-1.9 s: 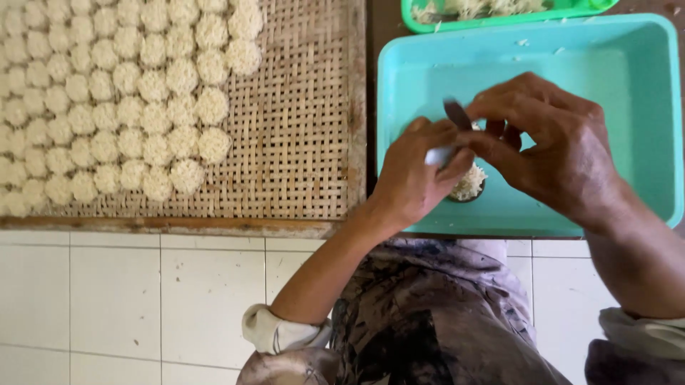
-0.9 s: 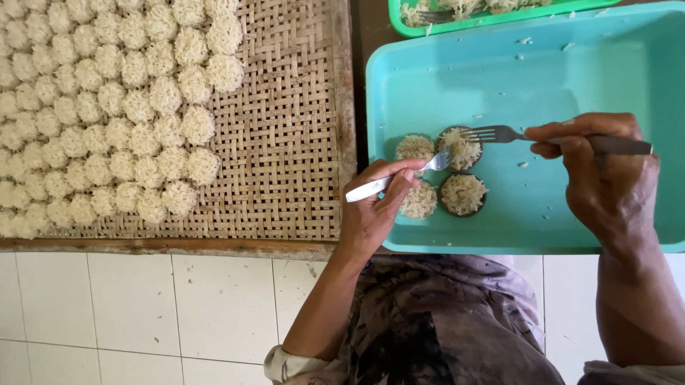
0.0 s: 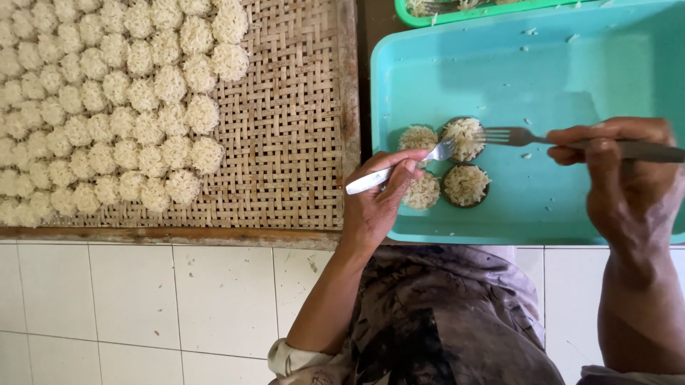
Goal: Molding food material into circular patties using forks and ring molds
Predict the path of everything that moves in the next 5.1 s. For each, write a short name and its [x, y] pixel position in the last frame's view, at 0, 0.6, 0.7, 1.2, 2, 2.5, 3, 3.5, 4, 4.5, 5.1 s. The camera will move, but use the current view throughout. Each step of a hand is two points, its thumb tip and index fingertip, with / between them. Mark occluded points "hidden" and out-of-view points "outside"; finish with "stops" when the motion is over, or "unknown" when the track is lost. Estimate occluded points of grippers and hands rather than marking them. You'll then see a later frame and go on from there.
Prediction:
shiny silver fork: [400, 169] [409, 170] [407, 172] [402, 160] [404, 153] [422, 154] [400, 160] [398, 164] [396, 167] [394, 155] [395, 156]
dark metal fork: [578, 144] [576, 152] [562, 150] [529, 142] [542, 141] [546, 155] [548, 136] [544, 135] [543, 144] [526, 138] [523, 144]
left hand: [414, 168]/[422, 154] [424, 171]/[429, 157] [423, 173]/[428, 157] [417, 161]/[423, 146] [423, 154]/[427, 135] [438, 156]/[442, 140] [412, 160]/[418, 144] [412, 166]/[418, 150] [410, 167]/[417, 152] [407, 154]/[411, 140] [409, 157]/[415, 140]
right hand: [589, 137]/[593, 126] [576, 153]/[582, 143] [569, 149]/[574, 142] [535, 138]/[537, 135] [550, 139]/[553, 137] [556, 155]/[559, 151] [557, 134]/[557, 128] [553, 130]/[552, 131] [551, 148]/[548, 145] [531, 140]/[532, 137] [528, 142]/[529, 141]

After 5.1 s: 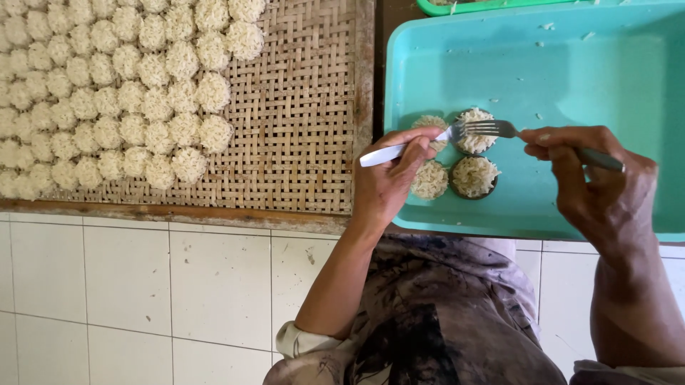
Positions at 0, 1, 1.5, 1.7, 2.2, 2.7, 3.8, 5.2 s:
shiny silver fork: [412, 145] [410, 147] [421, 147] [421, 148] [433, 151] [419, 149] [422, 147] [389, 139]
dark metal fork: [544, 140] [539, 139] [545, 136] [582, 145] [586, 134] [565, 142] [550, 140] [531, 110]
left hand: [427, 147]/[433, 131] [424, 149]/[431, 134] [435, 147]/[441, 134] [436, 149]/[440, 134] [448, 153]/[455, 138] [431, 149]/[438, 133] [437, 149]/[441, 133] [398, 136]/[409, 124]
right hand: [549, 138]/[551, 137] [547, 135]/[548, 134] [554, 129]/[556, 130] [594, 145]/[594, 135] [602, 132]/[601, 127] [578, 137]/[579, 132] [558, 138]/[562, 136] [535, 96]/[531, 117]

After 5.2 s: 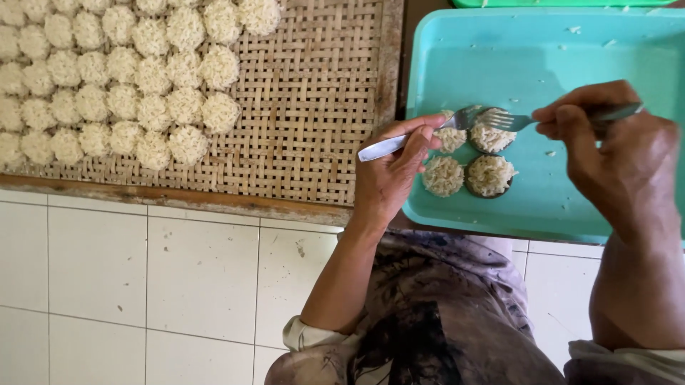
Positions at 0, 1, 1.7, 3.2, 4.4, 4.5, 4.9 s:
shiny silver fork: [417, 137] [426, 144] [435, 146] [438, 198] [442, 189] stops
dark metal fork: [562, 117] [590, 136] [592, 133] [603, 189] [582, 187] [576, 189] [581, 195]
left hand: [429, 134]/[439, 122] [444, 144]/[449, 129] [452, 148]/[456, 134] [453, 199]/[460, 189] [458, 194]/[463, 181] stops
right hand: [568, 103]/[561, 124] [614, 121]/[606, 116] [610, 122]/[611, 120] [615, 183]/[620, 173] [595, 193]/[597, 187] [584, 190]/[592, 184] [580, 205]/[589, 197]

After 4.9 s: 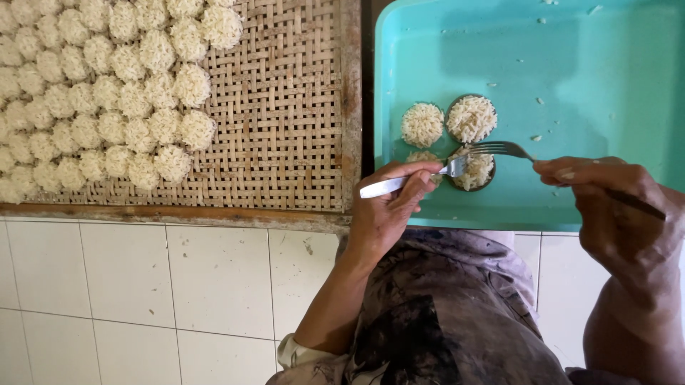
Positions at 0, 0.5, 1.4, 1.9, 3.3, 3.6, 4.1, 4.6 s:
shiny silver fork: [413, 179] [405, 181] [392, 185] [405, 190] [407, 195] [414, 197] [408, 193] [393, 193]
dark metal fork: [563, 172] [550, 169] [541, 169] [578, 168] [575, 181] [556, 178] [579, 187] [555, 190]
left hand: [431, 181]/[436, 167] [418, 183]/[424, 168] [407, 187]/[414, 171] [421, 193]/[427, 175] [423, 196]/[431, 184] [428, 198]/[437, 185] [422, 194]/[431, 182] [411, 192]/[418, 180]
right hand: [564, 182]/[569, 174] [562, 178]/[566, 168] [552, 174]/[553, 162] [605, 167]/[598, 154] [602, 187]/[594, 174] [570, 184]/[570, 170] [605, 188]/[599, 170] [573, 194]/[569, 178]

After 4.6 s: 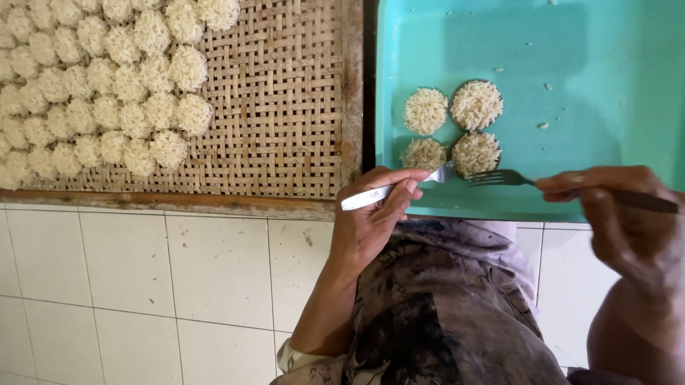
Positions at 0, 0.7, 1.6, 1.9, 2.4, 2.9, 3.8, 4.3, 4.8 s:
shiny silver fork: [398, 188] [407, 195] [406, 181] [405, 186] [408, 188] [410, 185] [392, 181] [406, 179] [429, 163]
dark metal fork: [567, 188] [599, 186] [561, 169] [566, 177] [582, 186] [547, 185] [541, 177] [586, 155] [557, 166]
left hand: [416, 188]/[424, 175] [424, 196]/[433, 182] [424, 183]/[428, 166] [423, 187]/[429, 172] [427, 189]/[433, 174] [431, 186]/[436, 172] [409, 184]/[414, 166] [428, 180]/[432, 164] [451, 168]/[457, 147]
right hand: [587, 193]/[583, 176] [628, 193]/[613, 172] [574, 178]/[578, 166] [574, 189]/[580, 178] [600, 197]/[599, 186] [557, 197]/[556, 190] [540, 165]/[550, 158] [596, 153]/[603, 139] [557, 171]/[568, 155]

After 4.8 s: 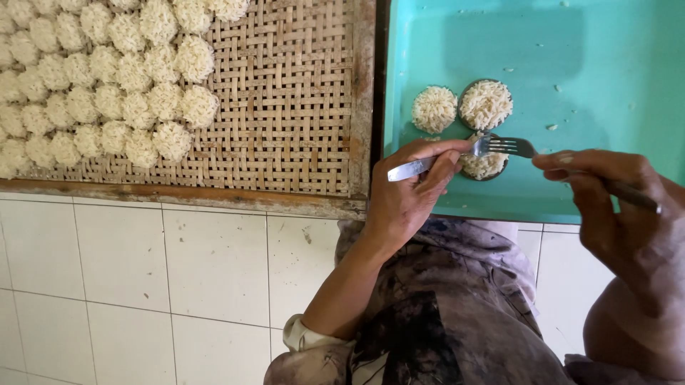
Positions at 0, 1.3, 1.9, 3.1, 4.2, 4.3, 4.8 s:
shiny silver fork: [439, 160] [401, 161] [420, 165] [419, 183] [437, 186] [436, 186] [436, 166]
dark metal fork: [567, 166] [589, 137] [582, 139] [583, 174] [616, 160] [608, 163] [606, 165]
left hand: [461, 165]/[467, 145] [415, 162]/[423, 144] [436, 164]/[444, 151] [436, 185]/[445, 174] [453, 190]/[460, 178] [453, 188]/[462, 175] [457, 170]/[462, 151]
right hand: [567, 171]/[579, 155] [623, 127]/[620, 103] [599, 124]/[588, 124] [597, 176]/[595, 161] [644, 168]/[632, 159] [636, 166]/[628, 158] [626, 168]/[628, 157]

